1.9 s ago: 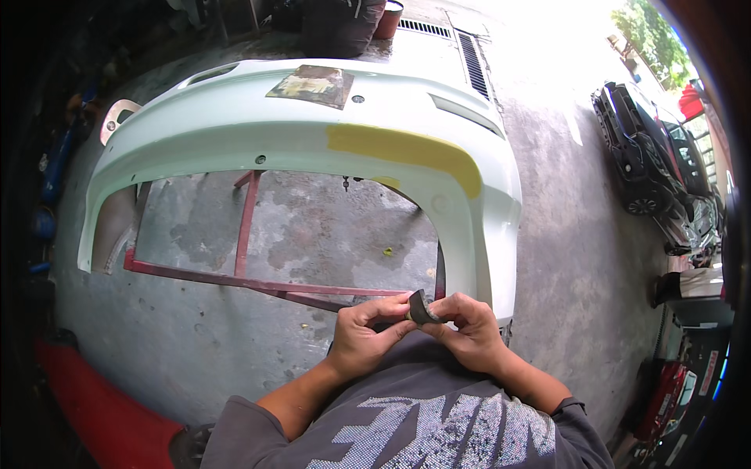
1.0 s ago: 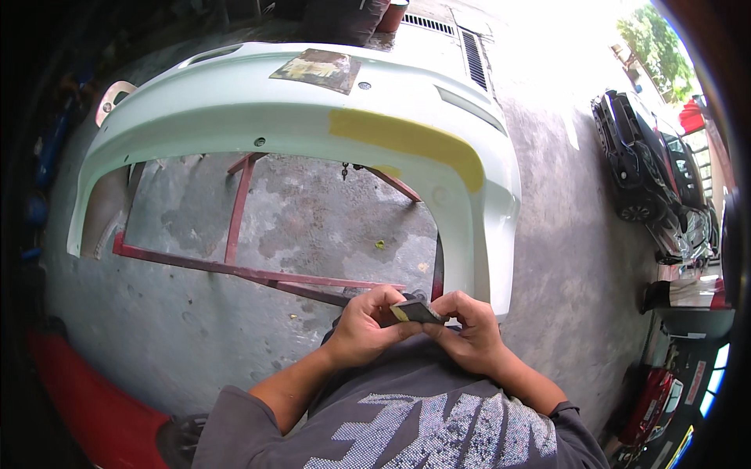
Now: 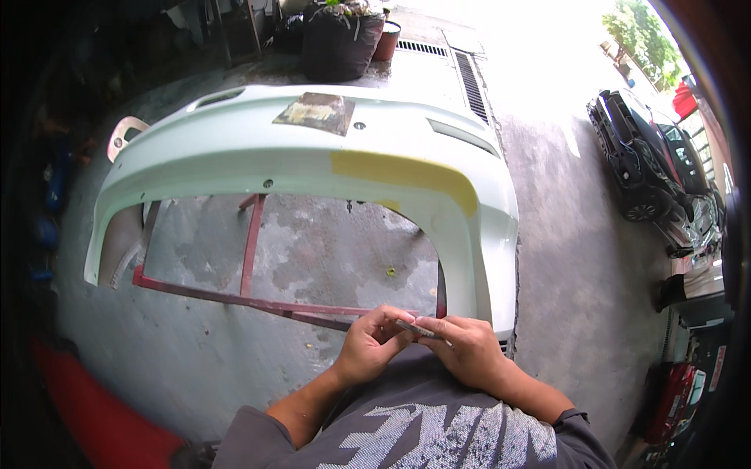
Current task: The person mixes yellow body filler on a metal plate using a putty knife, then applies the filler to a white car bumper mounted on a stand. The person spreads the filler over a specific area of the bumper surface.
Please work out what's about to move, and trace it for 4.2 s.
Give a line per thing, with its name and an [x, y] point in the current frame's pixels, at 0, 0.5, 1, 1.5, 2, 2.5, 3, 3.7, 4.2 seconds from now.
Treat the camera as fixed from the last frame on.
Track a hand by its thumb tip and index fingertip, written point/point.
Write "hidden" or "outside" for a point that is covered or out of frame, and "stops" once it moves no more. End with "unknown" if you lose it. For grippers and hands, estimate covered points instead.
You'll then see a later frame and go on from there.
small black rubber spreader: [417, 328] [408, 336] [461, 340] [572, 317] [606, 305] [595, 239] [577, 194] [573, 157] [575, 149]
left hand: [411, 335]/[411, 321] [412, 334]/[408, 322] [449, 345]/[457, 333] [573, 317]/[568, 308] [602, 306]/[615, 293] [590, 249]/[594, 239] [575, 204]/[574, 191] [578, 170]/[573, 161] [581, 162]/[575, 157]
right hand: [424, 342]/[421, 323] [425, 347]/[412, 325] [462, 350]/[463, 328] [582, 312]/[570, 323] [607, 300]/[602, 307] [598, 231]/[596, 242] [576, 185]/[578, 195] [579, 157]/[576, 159] [588, 152]/[581, 150]

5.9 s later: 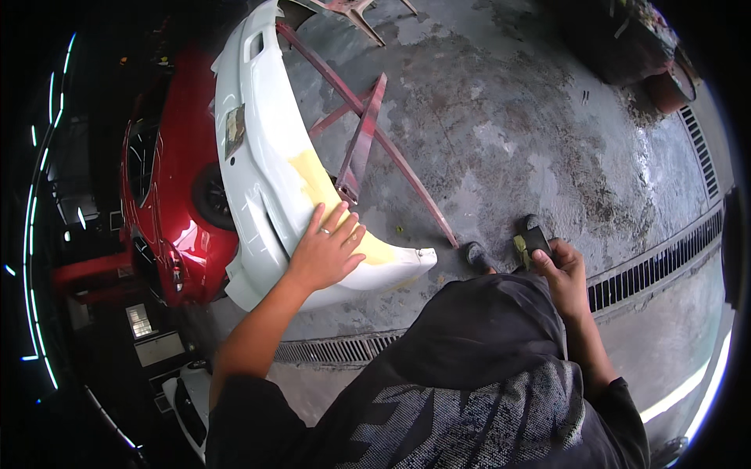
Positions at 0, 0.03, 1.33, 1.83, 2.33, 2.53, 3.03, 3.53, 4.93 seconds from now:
small black rubber spreader: [532, 245] [534, 239] [538, 166] [519, 169] [462, 163] [430, 142] [281, 84] [224, 104] [223, 104]
metal putty blade with a whitish patch: [235, 129] [235, 129] [235, 129] [235, 129] [235, 129] [235, 129] [235, 129] [237, 123] [310, 73]
left hand: [360, 259]/[361, 228] [367, 264]/[365, 233] [396, 282]/[385, 249] [369, 225]/[322, 208] [359, 185]/[310, 168] [355, 178]/[317, 165] [264, 122]/[230, 138] [252, 144]/[237, 135] [300, 242]/[305, 233]
right hand: [536, 252]/[540, 259] [538, 246]/[542, 254] [541, 177]/[541, 172] [524, 179]/[522, 167] [469, 179]/[473, 168] [439, 154]/[445, 146] [297, 79]/[293, 74] [236, 103]/[230, 95] [310, 73]/[300, 80]

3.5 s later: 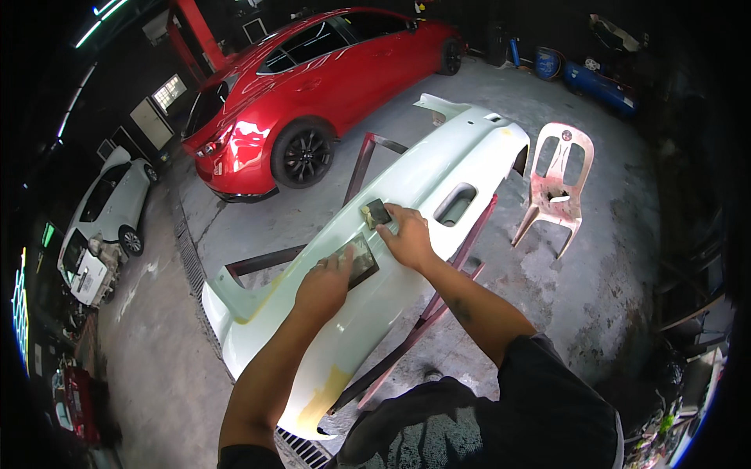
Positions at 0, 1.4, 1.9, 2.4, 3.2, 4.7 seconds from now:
metal putty blade with a whitish patch: [356, 263] [425, 367] outside outside outside outside
mottled gray metal mixing plate: hidden [289, 423] outside outside outside outside
left hand: [343, 280]/[347, 250] [282, 433]/[290, 413] outside outside outside outside
right hand: [382, 226]/[391, 204] [430, 347]/[422, 333] outside outside outside outside

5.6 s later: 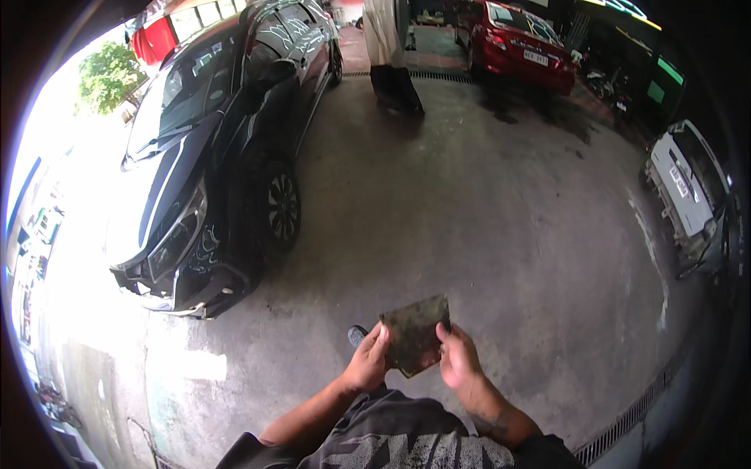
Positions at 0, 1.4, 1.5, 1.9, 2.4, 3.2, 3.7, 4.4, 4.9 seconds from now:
metal putty blade with a whitish patch: [420, 333] [357, 72] [358, 58] [358, 50] [362, 49] [355, 28] [366, 20] [375, 14] [380, 12]
mottled gray metal mixing plate: [397, 337] [349, 74] [349, 62] [353, 59] [347, 51] [347, 27] [359, 20] [368, 20] [343, 45]
left hand: [388, 329]/[403, 323] [342, 66]/[358, 69] [341, 58]/[355, 62] [348, 52]/[352, 61] [345, 48]/[351, 53] [344, 23]/[351, 27] [357, 18]/[363, 21] [366, 19]/[368, 21] [344, 43]/[340, 46]
right hand: [441, 322]/[437, 319] [357, 70]/[361, 68] [359, 58]/[362, 58] [359, 49]/[363, 47] [364, 48]/[360, 50] [355, 27]/[358, 27] [365, 20]/[367, 20] [372, 18]/[369, 20] [380, 11]/[380, 12]

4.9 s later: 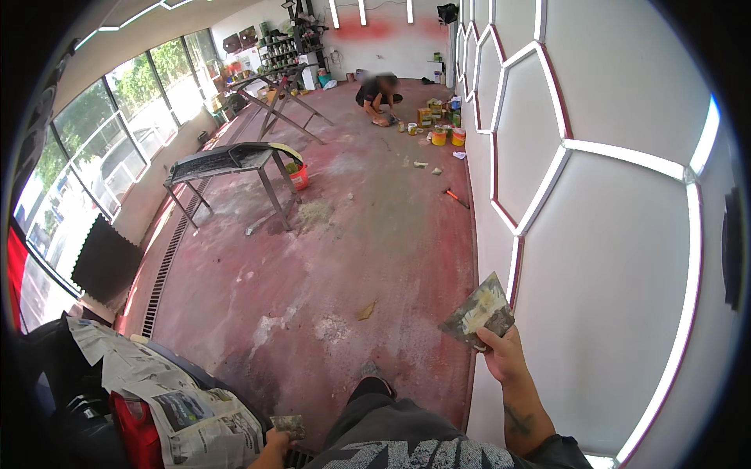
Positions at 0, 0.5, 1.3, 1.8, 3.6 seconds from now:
metal putty blade with a whitish patch: [479, 313] [478, 192] [472, 135] hidden [452, 120]
mottled gray metal mixing plate: [287, 427] [338, 230] [368, 115] [396, 89] [420, 106]
left hand: [289, 433]/[276, 429] [330, 226]/[324, 229] [365, 116]/[367, 116] [396, 89]/[394, 92] [418, 103]/[419, 107]
right hand: [484, 327]/[479, 310] [487, 323]/[487, 335] [471, 136]/[475, 136] [449, 165]/[451, 172] [452, 119]/[453, 120]

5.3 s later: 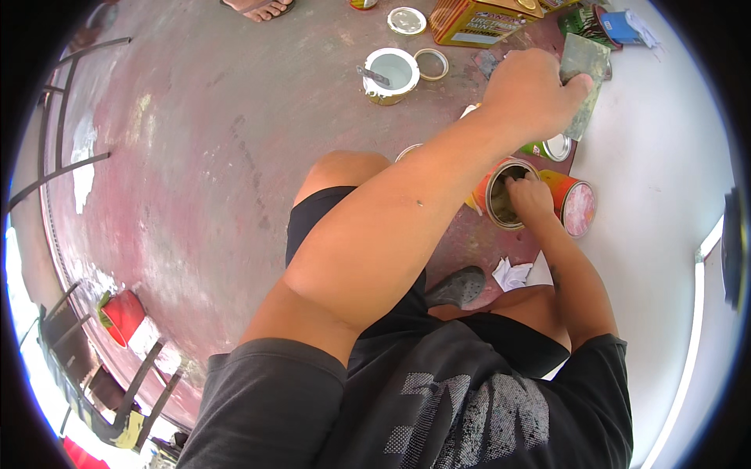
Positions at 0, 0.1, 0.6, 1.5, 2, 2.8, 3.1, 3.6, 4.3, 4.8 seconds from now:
metal putty blade with a whitish patch: [513, 184] [508, 183] [509, 182] [512, 181] [504, 184] [501, 184] [531, 199] [631, 243] [626, 201] [657, 212]
mottled gray metal mixing plate: [582, 84] [585, 82] [592, 82] [577, 75] [589, 80] [567, 62] [553, 51] [549, 97] [592, 143] [606, 162]
left hand: [585, 85]/[545, 97] [589, 84]/[549, 98] [592, 85]/[558, 96] [588, 75]/[553, 93] [597, 81]/[569, 92] [575, 57]/[554, 75] [556, 46]/[540, 65] [545, 82]/[542, 78] [595, 123]/[601, 125] [606, 134]/[613, 135]
right hand: [515, 190]/[513, 186] [512, 188]/[512, 185] [513, 184]/[513, 177] [520, 199]/[524, 186] [507, 191]/[513, 185] [502, 188]/[520, 179] [538, 211]/[551, 204] [631, 259]/[644, 238] [609, 224]/[623, 195] [638, 246]/[651, 224]

